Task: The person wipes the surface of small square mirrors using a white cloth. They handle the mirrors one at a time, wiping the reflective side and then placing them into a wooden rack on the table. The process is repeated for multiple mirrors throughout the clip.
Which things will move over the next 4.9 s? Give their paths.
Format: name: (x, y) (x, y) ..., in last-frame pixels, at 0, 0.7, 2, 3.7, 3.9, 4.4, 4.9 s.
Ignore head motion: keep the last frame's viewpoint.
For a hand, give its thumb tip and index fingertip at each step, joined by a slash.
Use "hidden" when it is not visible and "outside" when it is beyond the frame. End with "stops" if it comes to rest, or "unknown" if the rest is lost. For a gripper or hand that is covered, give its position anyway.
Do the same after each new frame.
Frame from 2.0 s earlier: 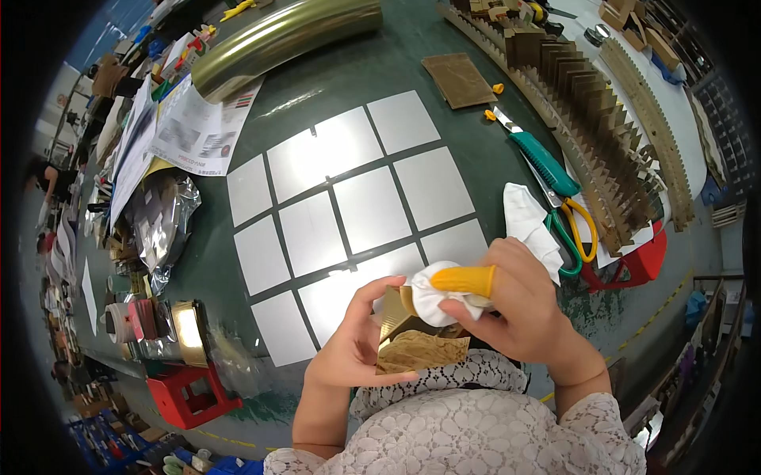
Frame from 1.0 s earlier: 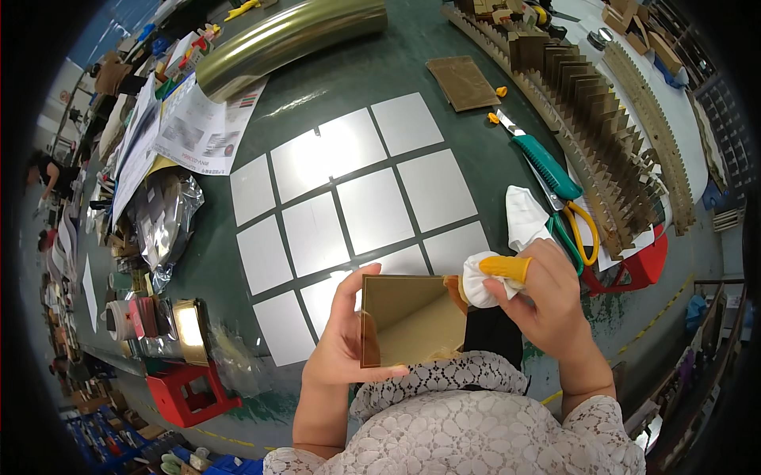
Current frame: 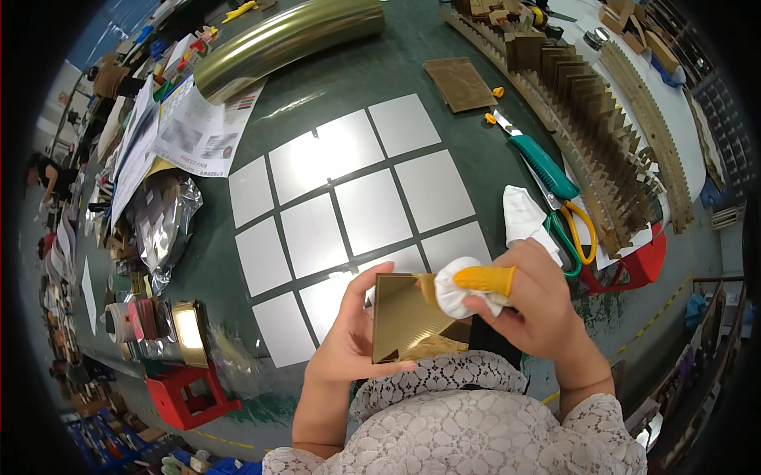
square gold mirror: (419, 318) (419, 315) (417, 311) (414, 311) (415, 313) (415, 304) (421, 302)
white wiping cloth: (463, 289) (475, 277) (504, 270) (499, 275) (496, 274) (499, 269) (487, 271)
left hand: (412, 369)/(383, 261) (414, 371)/(380, 260) (412, 363)/(373, 254) (405, 367)/(370, 259) (407, 365)/(367, 256) (409, 356)/(366, 249) (421, 363)/(378, 248)
right hand: (471, 303)/(493, 290) (481, 288)/(511, 282) (498, 282)/(517, 257) (504, 290)/(520, 272) (501, 287)/(524, 272) (502, 277)/(533, 271) (489, 279)/(503, 255)

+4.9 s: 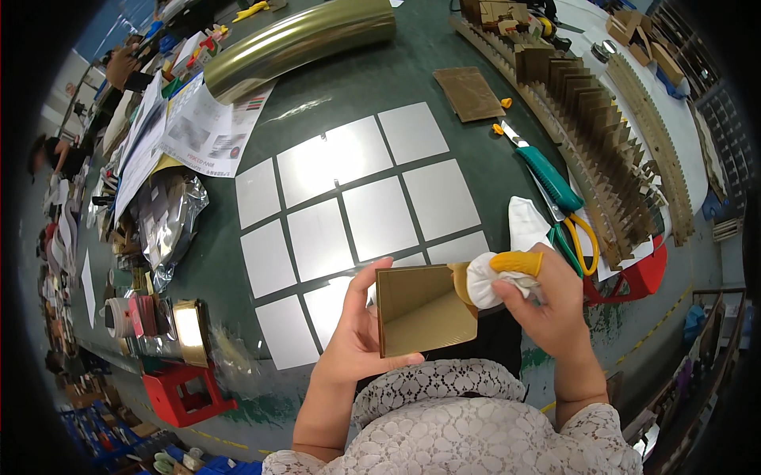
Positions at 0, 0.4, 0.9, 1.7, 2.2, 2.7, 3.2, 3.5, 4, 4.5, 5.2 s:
square gold mirror: (427, 310) (434, 318) (429, 312) (422, 310) (425, 312) (425, 304) (416, 294) (420, 295) (420, 306) (407, 304) (390, 303)
white wiping cloth: (492, 280) (489, 233) (511, 244) (498, 258) (488, 269) (494, 247) (509, 272) (480, 347) (447, 364) (461, 342) (483, 320)
left hand: (425, 370)/(385, 255) (424, 370)/(397, 269) (422, 364)/(388, 262) (419, 363)/(378, 261) (421, 361)/(382, 260) (425, 360)/(376, 254) (418, 346)/(359, 242) (417, 355)/(360, 247) (414, 374)/(365, 269) (411, 374)/(353, 274) (390, 370)/(327, 263)
right hand: (494, 288)/(508, 265) (490, 238)/(510, 228) (513, 243)/(529, 233) (499, 262)/(528, 267) (491, 271)/(515, 270) (497, 249)/(515, 241) (514, 273)/(523, 259) (481, 358)/(495, 343) (445, 386)/(466, 371) (461, 360)/(480, 349) (485, 331)/(506, 324)

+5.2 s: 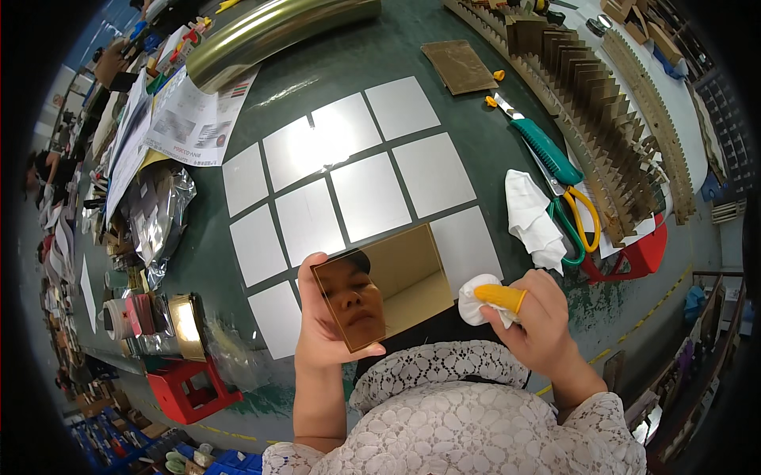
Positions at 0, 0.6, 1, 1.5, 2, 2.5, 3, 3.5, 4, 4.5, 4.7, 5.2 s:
square gold mirror: (383, 285) (383, 285) (373, 293) (371, 281) (388, 295) (388, 294) (386, 281) (376, 71) (374, 61) stops
white wiping cloth: (482, 300) (487, 296) (521, 192) (514, 182) stops
left hand: (386, 356)/(316, 246) (388, 351)/(312, 243) (339, 351)/(334, 223) (305, 258)/(389, 233) (317, 271)/(404, 248) (339, 291)/(376, 260) (428, 368)/(369, 215) (379, 106)/(366, 37) (374, 89)/(367, 33) stops
right hand: (484, 312)/(506, 304) (487, 306)/(507, 293) (523, 200)/(537, 191) (549, 212)/(564, 181) (429, 360)/(420, 253) (420, 354)/(423, 236) (429, 355)/(448, 203) (478, 244)/(499, 183) (490, 244)/(509, 185) (496, 244)/(511, 189) stops

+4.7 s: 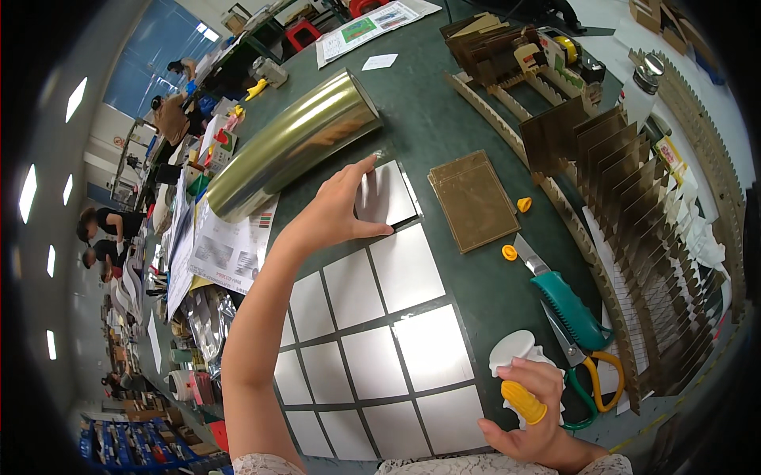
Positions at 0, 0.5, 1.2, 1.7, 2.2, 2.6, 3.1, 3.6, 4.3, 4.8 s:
square gold mirror: (474, 201) (474, 201) (474, 201) (476, 197) (458, 375) (433, 434) (411, 446) (413, 449) (417, 429) (417, 436)
clear protective film: hidden hidden hidden (477, 199) (458, 366) (435, 429) (414, 443) (416, 446) (411, 443) (405, 469)
left hand: (388, 232)/(374, 159) (388, 232)/(375, 159) (434, 230)/(431, 235) (461, 232)/(458, 244) (420, 413)/(420, 419) (426, 451)/(439, 435) (412, 458)/(425, 442) (414, 461)/(427, 445) (411, 446)/(420, 436) (405, 446)/(420, 432)
right hand: (479, 425)/(505, 376) (478, 424)/(501, 380) (479, 416)/(500, 390) (483, 409)/(500, 387) (503, 409)/(541, 364) (469, 436)/(511, 383) (462, 429)/(475, 412) (460, 426)/(463, 422) (431, 467)/(425, 467) outside

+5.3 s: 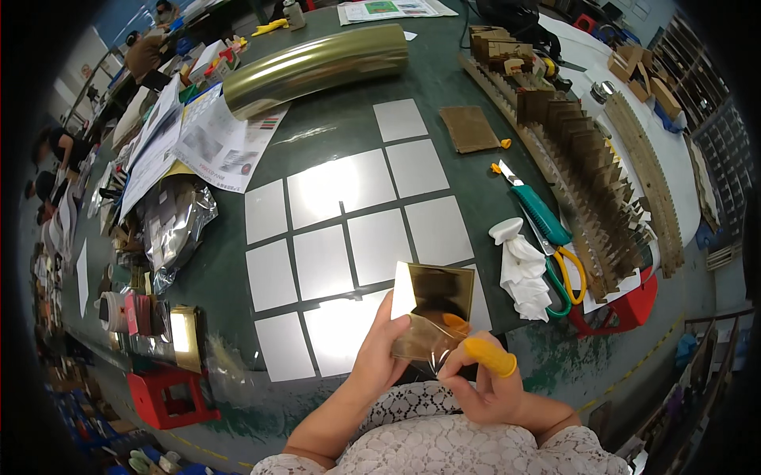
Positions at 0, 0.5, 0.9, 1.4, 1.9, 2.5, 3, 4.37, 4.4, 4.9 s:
square gold mirror: (433, 309) (337, 317) (187, 346) (170, 398) (222, 364) (364, 323) (397, 308) (405, 316) (409, 317) (419, 350)
white wiping cloth: (516, 251) (516, 251) (516, 251) (516, 251) (516, 251) (516, 251) (516, 253) (500, 272) (493, 276) (424, 304)
clear protective film: (428, 343) (355, 402) (262, 446) (233, 368) stops
left hand: (403, 311)/(419, 280) (280, 304)/(313, 257) (163, 360)/(154, 324) (155, 415)/(143, 379) (184, 373)/(195, 331) (307, 303)/(379, 286) (344, 282)/(417, 274) (359, 285)/(427, 281) (364, 286)/(430, 283) (386, 307)/(437, 303)
right hand: (441, 380)/(447, 355) (388, 409)/(376, 388) (313, 458)/(277, 431) (236, 345)/(237, 321) (287, 361)/(279, 346) (550, 295)/(559, 290) (519, 251)/(534, 244) (502, 282)/(506, 257) (498, 290)/(500, 264) (424, 323)/(454, 311)

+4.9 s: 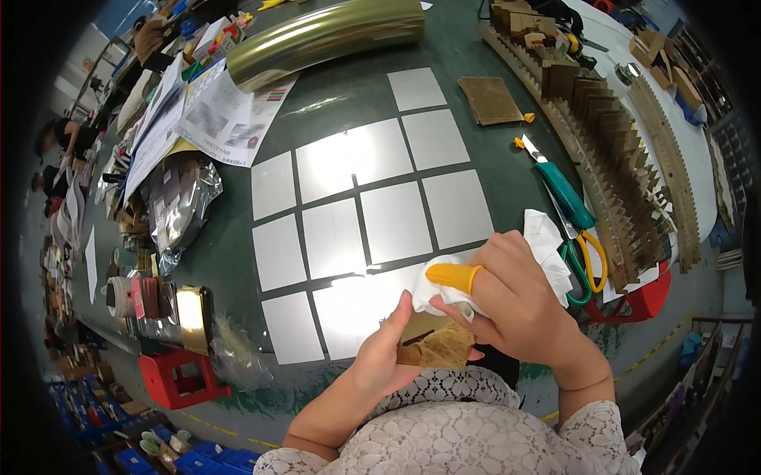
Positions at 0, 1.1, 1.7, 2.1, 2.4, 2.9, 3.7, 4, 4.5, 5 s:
square gold mirror: (434, 336) (429, 314) (427, 312) (424, 312) (427, 316) (433, 328) (437, 324) (436, 318) stops
white wiping cloth: (442, 289) (474, 303) (479, 280) (517, 260) (494, 296) (442, 321) (506, 273) (488, 331) (470, 325) (465, 323)
left hand: (400, 290)/(455, 285) (388, 285)/(445, 275) (385, 282)/(444, 274) (376, 281)/(437, 274) (382, 286)/(442, 280) (402, 298)/(451, 295) (396, 289)/(459, 292) (396, 288)/(453, 287) stops
right hand: (441, 309)/(474, 298) (475, 326)/(501, 315) (481, 297)/(507, 293) (515, 267)/(546, 270) (489, 311)/(516, 300) (447, 340)/(462, 326) (504, 276)/(531, 274) (485, 348)/(504, 336) (477, 342)/(489, 334) (480, 336)/(491, 327)

